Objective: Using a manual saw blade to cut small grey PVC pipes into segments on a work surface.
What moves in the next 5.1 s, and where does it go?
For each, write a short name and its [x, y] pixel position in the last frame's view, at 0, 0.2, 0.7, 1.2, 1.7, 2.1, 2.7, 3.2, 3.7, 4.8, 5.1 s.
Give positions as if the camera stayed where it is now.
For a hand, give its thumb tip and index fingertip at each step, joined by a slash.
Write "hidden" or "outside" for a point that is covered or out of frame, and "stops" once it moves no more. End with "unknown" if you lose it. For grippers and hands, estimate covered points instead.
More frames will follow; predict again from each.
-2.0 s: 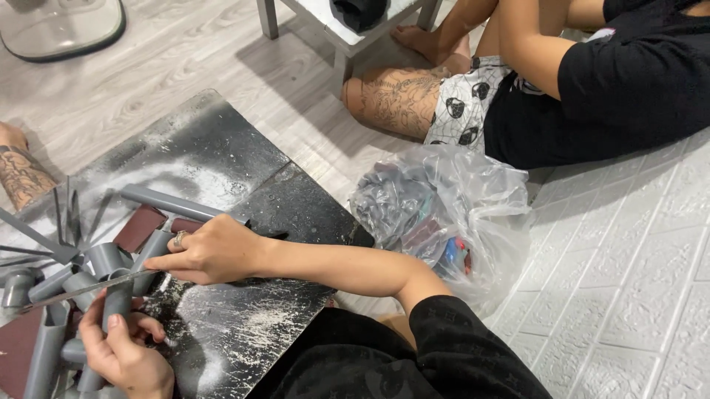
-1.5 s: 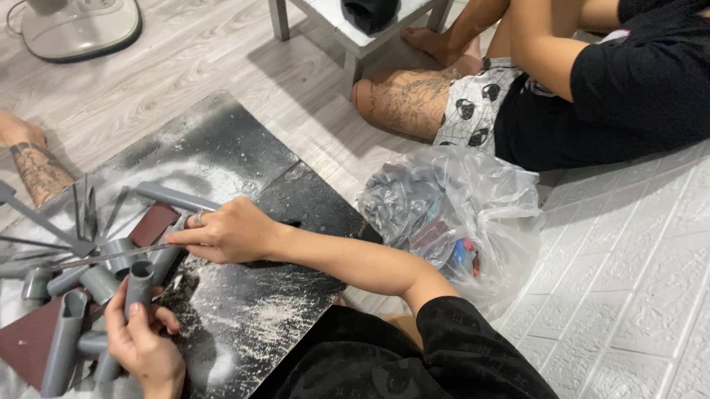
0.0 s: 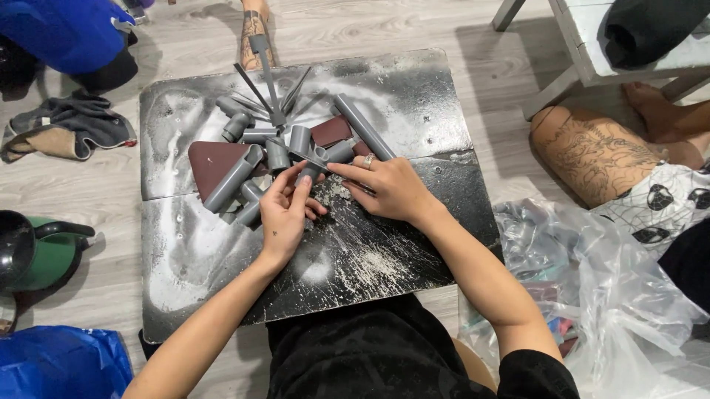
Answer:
metal saw blade with black handle: [331, 167] [325, 177] [331, 172] [335, 174] [332, 172] [331, 174] [344, 184] [340, 183] [342, 183] stops
short grey PVC pipe: [308, 175] [310, 175] [311, 171] [312, 178] [321, 178] [320, 188] [302, 187] [310, 181] stops
left hand: [305, 181]/[307, 163] [306, 181]/[307, 164] [310, 180]/[307, 161] [309, 183]/[307, 166] [318, 190]/[314, 172] [317, 192]/[302, 163] [313, 184]/[299, 157] [308, 186]/[302, 160] stops
right hand: [346, 179]/[329, 169] [346, 182]/[328, 175] [348, 175]/[330, 167] [352, 177]/[336, 167] [350, 182]/[339, 169] [348, 189]/[344, 165] [384, 127]/[390, 104] [425, 105]/[425, 100] [419, 105]/[423, 89] [422, 103]/[420, 115] [414, 110]/[416, 115]

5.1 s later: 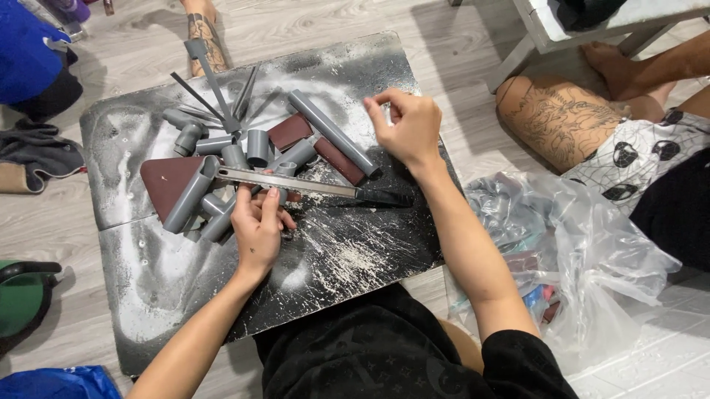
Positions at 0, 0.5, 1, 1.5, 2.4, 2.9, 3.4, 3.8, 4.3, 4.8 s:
right hand: [368, 103]/[371, 107] [354, 120]/[345, 108] [369, 101]/[377, 123] [323, 179]/[338, 163] [315, 207]/[328, 186] [324, 186]/[333, 186] [331, 170]/[337, 167] [326, 172]/[342, 166] [326, 168]/[343, 159] [328, 190]/[319, 180]

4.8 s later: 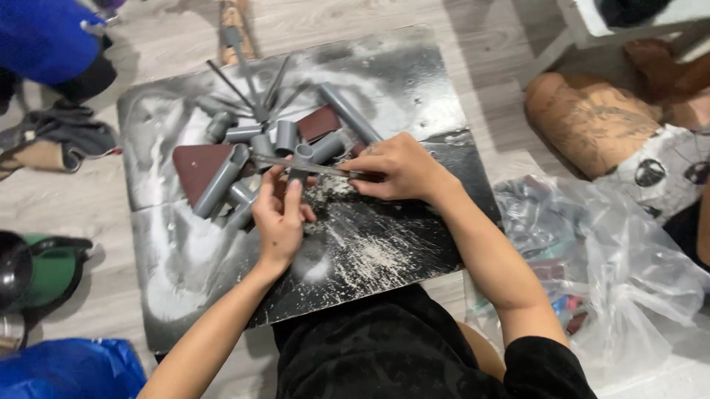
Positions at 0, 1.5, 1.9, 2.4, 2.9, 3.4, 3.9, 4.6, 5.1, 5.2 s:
metal saw blade with black handle: [336, 172] [321, 174] [327, 172] stops
short grey PVC pipe: [298, 170] [262, 157] [277, 164] [278, 160] [282, 165] [283, 166] [284, 165] [284, 166] [298, 169] [295, 168]
left hand: [294, 182]/[290, 161] [259, 174]/[256, 155] [274, 172]/[267, 152] [268, 173]/[268, 161] [271, 178]/[276, 168] [274, 177]/[276, 168] [276, 178]/[273, 168] [277, 178]/[276, 170] [292, 180]/[288, 172] [292, 183]/[290, 173]
right hand: [353, 179]/[345, 169] [337, 183]/[331, 174] [338, 182]/[333, 169] [346, 184]/[341, 171] stops

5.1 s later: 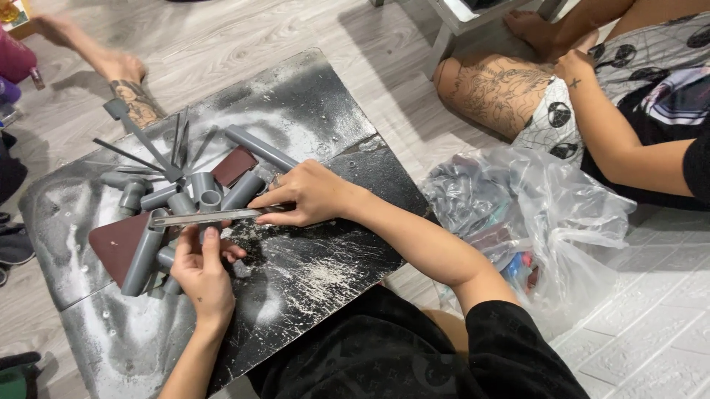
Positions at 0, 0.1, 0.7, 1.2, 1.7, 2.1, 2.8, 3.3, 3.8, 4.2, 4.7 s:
short grey PVC pipe: [210, 216] [206, 216] [213, 224] [215, 224] [211, 219] [216, 220] [218, 220] [220, 219] [184, 222] [181, 220] [175, 219]
left hand: [205, 229]/[199, 222] [207, 232]/[203, 223] [209, 238]/[208, 229] [211, 238]/[210, 228] [210, 234]/[210, 225] [210, 232]/[211, 227] [212, 232]/[212, 228] [216, 231]/[209, 216] [184, 235]/[183, 220] [181, 235]/[174, 220] [187, 235]/[180, 220]
right hand: [262, 221]/[253, 209] [260, 221]/[253, 209] [266, 227]/[263, 215] [269, 227]/[265, 214] [263, 222]/[256, 211] [265, 223]/[253, 212] [265, 222]/[255, 211] [254, 224]/[242, 213] stops

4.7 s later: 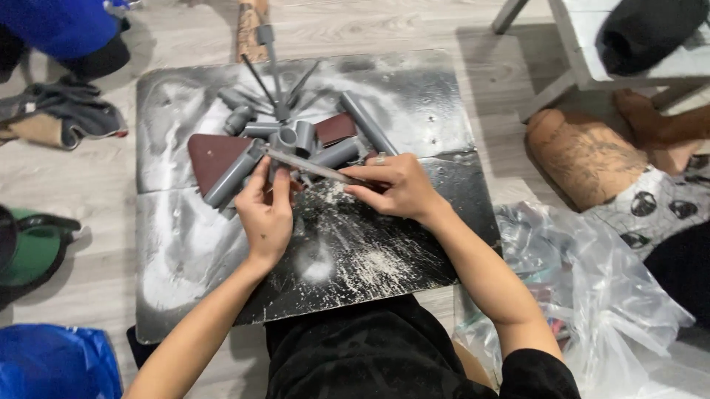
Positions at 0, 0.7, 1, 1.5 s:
metal saw blade with black handle: [338, 176] [326, 173] stops
short grey PVC pipe: [283, 154] [313, 167] [310, 168] [292, 179]
left hand: [288, 173]/[284, 157] [308, 179]/[310, 169] [300, 176]/[306, 168] [293, 173]/[305, 172]

